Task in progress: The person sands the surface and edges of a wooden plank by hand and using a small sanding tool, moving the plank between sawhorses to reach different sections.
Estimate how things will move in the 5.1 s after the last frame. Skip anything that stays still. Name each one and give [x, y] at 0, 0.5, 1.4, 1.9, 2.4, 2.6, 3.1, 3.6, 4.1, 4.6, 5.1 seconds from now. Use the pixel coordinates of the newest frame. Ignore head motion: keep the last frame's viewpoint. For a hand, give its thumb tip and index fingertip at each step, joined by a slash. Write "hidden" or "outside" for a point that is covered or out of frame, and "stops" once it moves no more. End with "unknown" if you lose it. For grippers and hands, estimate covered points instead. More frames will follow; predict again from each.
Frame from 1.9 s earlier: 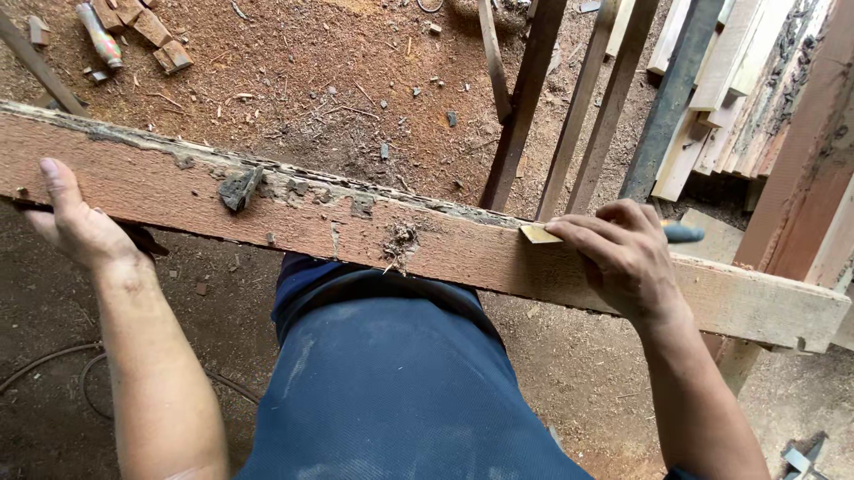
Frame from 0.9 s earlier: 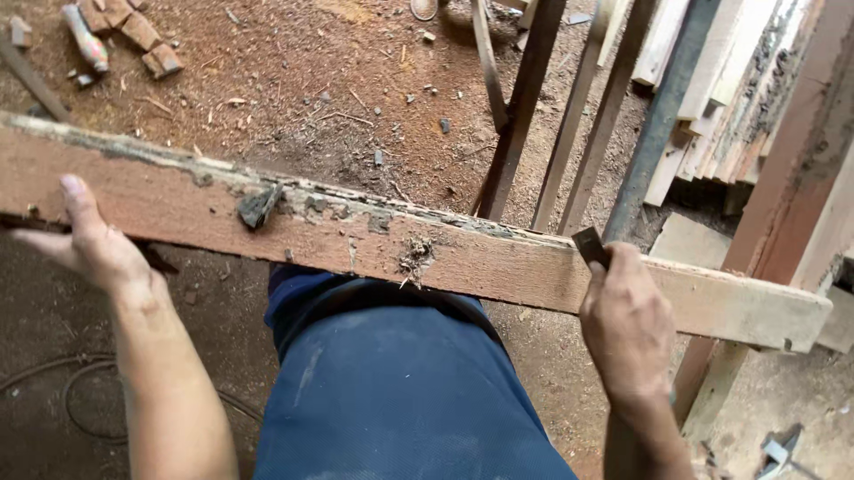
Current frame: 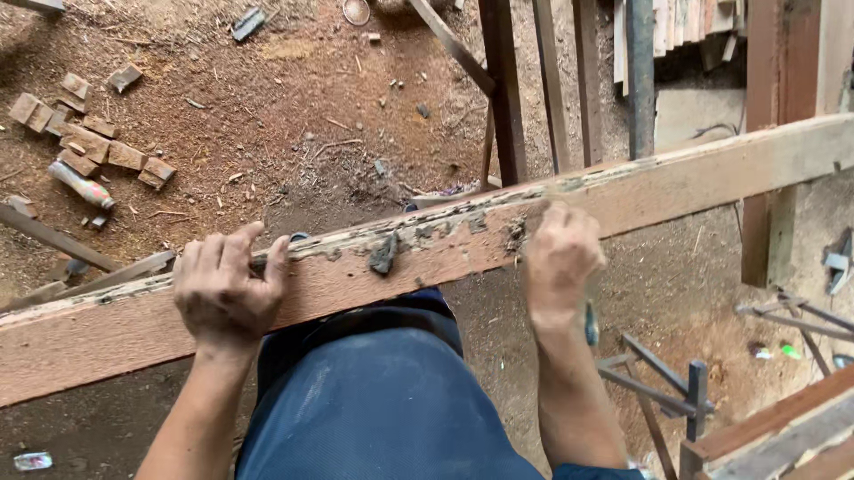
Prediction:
long wooden plank: [424, 249] [417, 240] [413, 249] [416, 246] [418, 250] [418, 250] [418, 250] [418, 250] [418, 250] [353, 198] [361, 202]
putty knife with blue and orange handle: [580, 293] [599, 248] [576, 227] [578, 222] [441, 268] [318, 358] [328, 355] [510, 336] [675, 223] [480, 262] [612, 218]
folded piece of sandpaper: [259, 264] [247, 253] [246, 267] [251, 263] [270, 315] [279, 337] [302, 401] [480, 408] [279, 378] [32, 342] hidden
left hand: [285, 240]/[254, 229] [276, 235]/[250, 221] [274, 239]/[249, 225] [281, 240]/[252, 226] [319, 300]/[286, 275] [343, 370]/[346, 358] [284, 337]/[313, 350] [472, 350]/[485, 355] [464, 343]/[458, 329] [27, 337]/[32, 321] [14, 317]/[20, 305]
right hand: [546, 200]/[556, 208] [590, 230]/[588, 221] [520, 218]/[521, 209] [516, 214]/[522, 213] [429, 256]/[427, 235] [327, 350]/[326, 321] [383, 393]/[389, 350] [654, 345]/[594, 302] [749, 229]/[718, 234] [548, 242]/[533, 245] [670, 209]/[640, 214]

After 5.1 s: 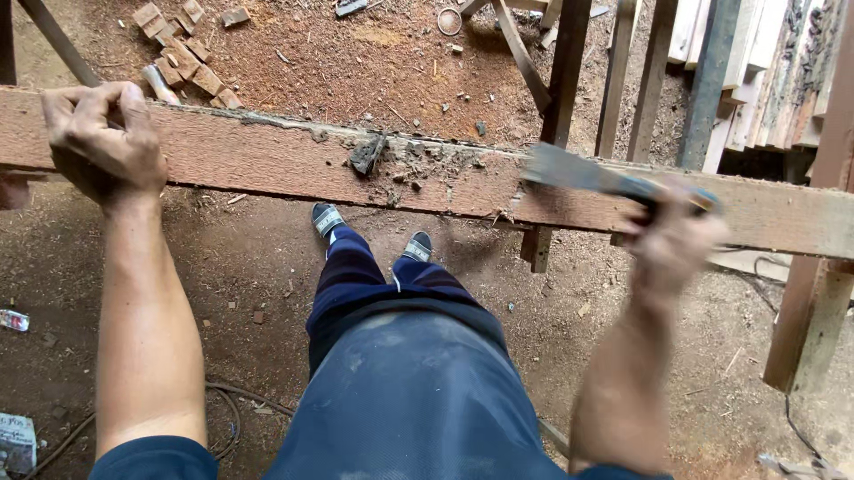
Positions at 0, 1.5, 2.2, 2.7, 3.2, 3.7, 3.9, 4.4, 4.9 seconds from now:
long wooden plank: [407, 173] [440, 185] [434, 178] [424, 174] [424, 179] [436, 181] [442, 182] [449, 180] [456, 181]
putty knife with blue and orange handle: [621, 184] [576, 187] [506, 167] [480, 153] [462, 163] [624, 237] [637, 246] [662, 226] [607, 221]
left hand: [121, 101]/[130, 103] [142, 82]/[122, 98] [148, 66]/[135, 110] [146, 67]/[133, 103] [145, 68]/[134, 104] [139, 64]/[130, 103] [138, 65]/[130, 104] [126, 66]/[130, 99] [121, 72]/[119, 100]
right hand: [681, 177]/[652, 187] [632, 177]/[616, 195] [560, 151]/[541, 169] [522, 135]/[513, 160] [495, 138]/[493, 158] [677, 235]/[652, 244] [688, 257]/[680, 268] [721, 225]/[701, 234] [659, 211]/[636, 228]

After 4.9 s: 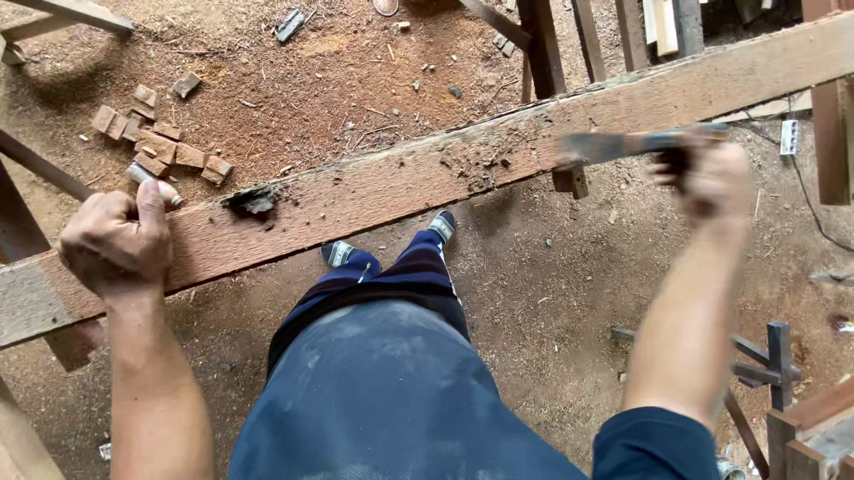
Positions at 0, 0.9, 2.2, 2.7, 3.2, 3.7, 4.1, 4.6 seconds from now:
long wooden plank: [467, 163] [469, 161] [461, 168] [455, 173] [471, 179] [470, 185] [433, 221] [396, 231]
putty knife with blue and orange handle: [638, 143] [528, 138] [578, 156] [402, 184] [528, 151] [532, 195] [504, 200] [407, 234]
left hand: [139, 197]/[145, 224] [146, 195]/[152, 225] [176, 189]/[174, 231] [162, 199]/[168, 232] [147, 207]/[148, 218] [20, 283]/[15, 310] [26, 294]/[48, 309] [16, 300]/[21, 306]
right hand: [686, 117]/[665, 138] [592, 104]/[580, 123] [608, 128]/[586, 150] [436, 158]/[436, 175] [561, 129]/[563, 132] [572, 182]/[568, 186] [536, 192]/[542, 184] [439, 227]/[440, 227]

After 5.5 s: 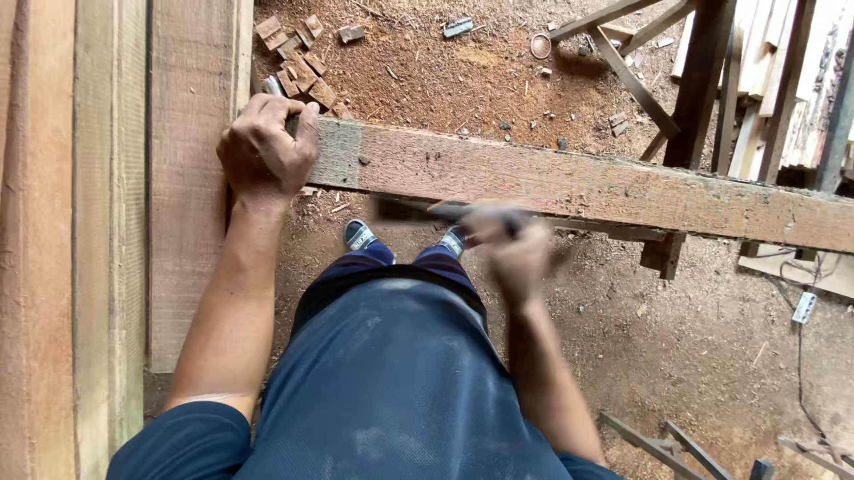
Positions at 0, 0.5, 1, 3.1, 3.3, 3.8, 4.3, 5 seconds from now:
long wooden plank: [660, 199] [705, 201] [687, 209] [614, 216] [623, 212] [640, 197] [624, 181] [640, 190]
putty knife with blue and orange handle: [451, 213] [604, 263] [637, 208] [607, 124] [611, 125] [674, 125] [609, 80] [561, 86]
left hand: [306, 103]/[296, 108] [341, 126]/[314, 128] [375, 103]/[356, 107] [425, 130]/[391, 139] [479, 139]/[442, 144] [514, 119]/[493, 137] [470, 95]/[467, 123] [458, 117]/[463, 136]
right hand: [480, 207]/[475, 216] [593, 290]/[608, 266] [622, 213]/[622, 182] [577, 153]/[541, 173] [590, 149]/[546, 173] [633, 144]/[595, 163] [563, 114]/[554, 100] [511, 138]/[526, 112]

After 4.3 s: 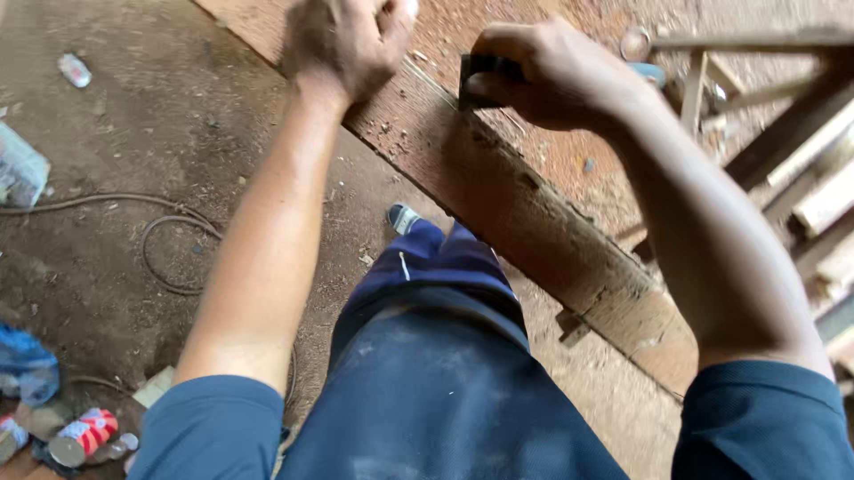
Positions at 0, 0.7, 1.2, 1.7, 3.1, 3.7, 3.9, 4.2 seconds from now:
long wooden plank: [520, 224] [537, 250] [537, 246] [545, 254] [550, 258] [557, 248] [561, 247] [560, 255]
putty knife with blue and orange handle: [554, 80] [508, 58] [506, 59] [516, 61] [514, 46] [533, 69] [539, 99] [569, 65]
left hand: outside/[381, 30] [380, 20]/[378, 50] [379, 12]/[376, 42] [378, 19]/[372, 44] [389, 34]/[387, 56] [384, 31]/[375, 58] [392, 27]/[375, 56] [384, 22]/[373, 52]
right hand: [477, 84]/[482, 63] [410, 77]/[459, 68] [410, 93]/[454, 74] [421, 55]/[470, 67] [418, 66]/[465, 60] [435, 82]/[484, 79] [448, 115]/[481, 101] [459, 50]/[505, 61]

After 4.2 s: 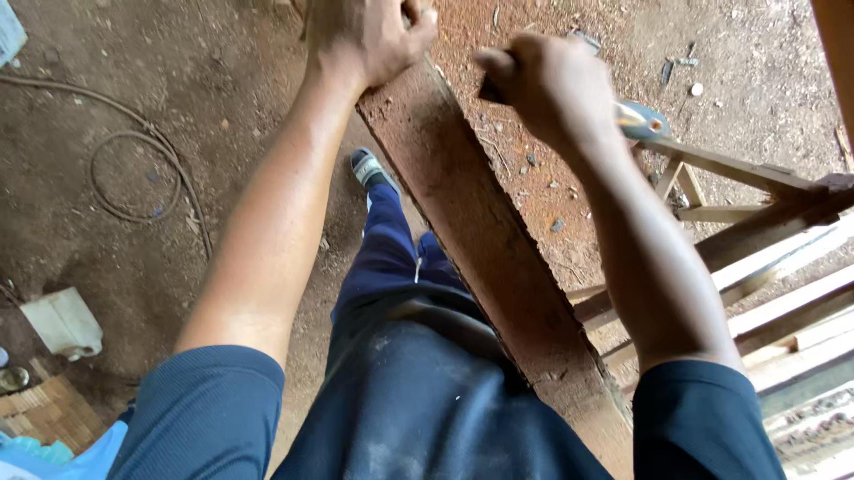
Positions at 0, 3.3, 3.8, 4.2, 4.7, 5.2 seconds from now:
long wooden plank: [514, 280] hidden hidden hidden [480, 245] [555, 298]
putty knife with blue and orange handle: [574, 104] [653, 342] [695, 415] outside outside outside
folded piece of sandpaper: hidden hidden hidden hidden outside [541, 206]
right hand: [480, 53]/[518, 81] [610, 316]/[558, 287] [620, 399]/[599, 362] [663, 465]/[645, 441] [649, 443]/[675, 404] [671, 440]/[694, 406]

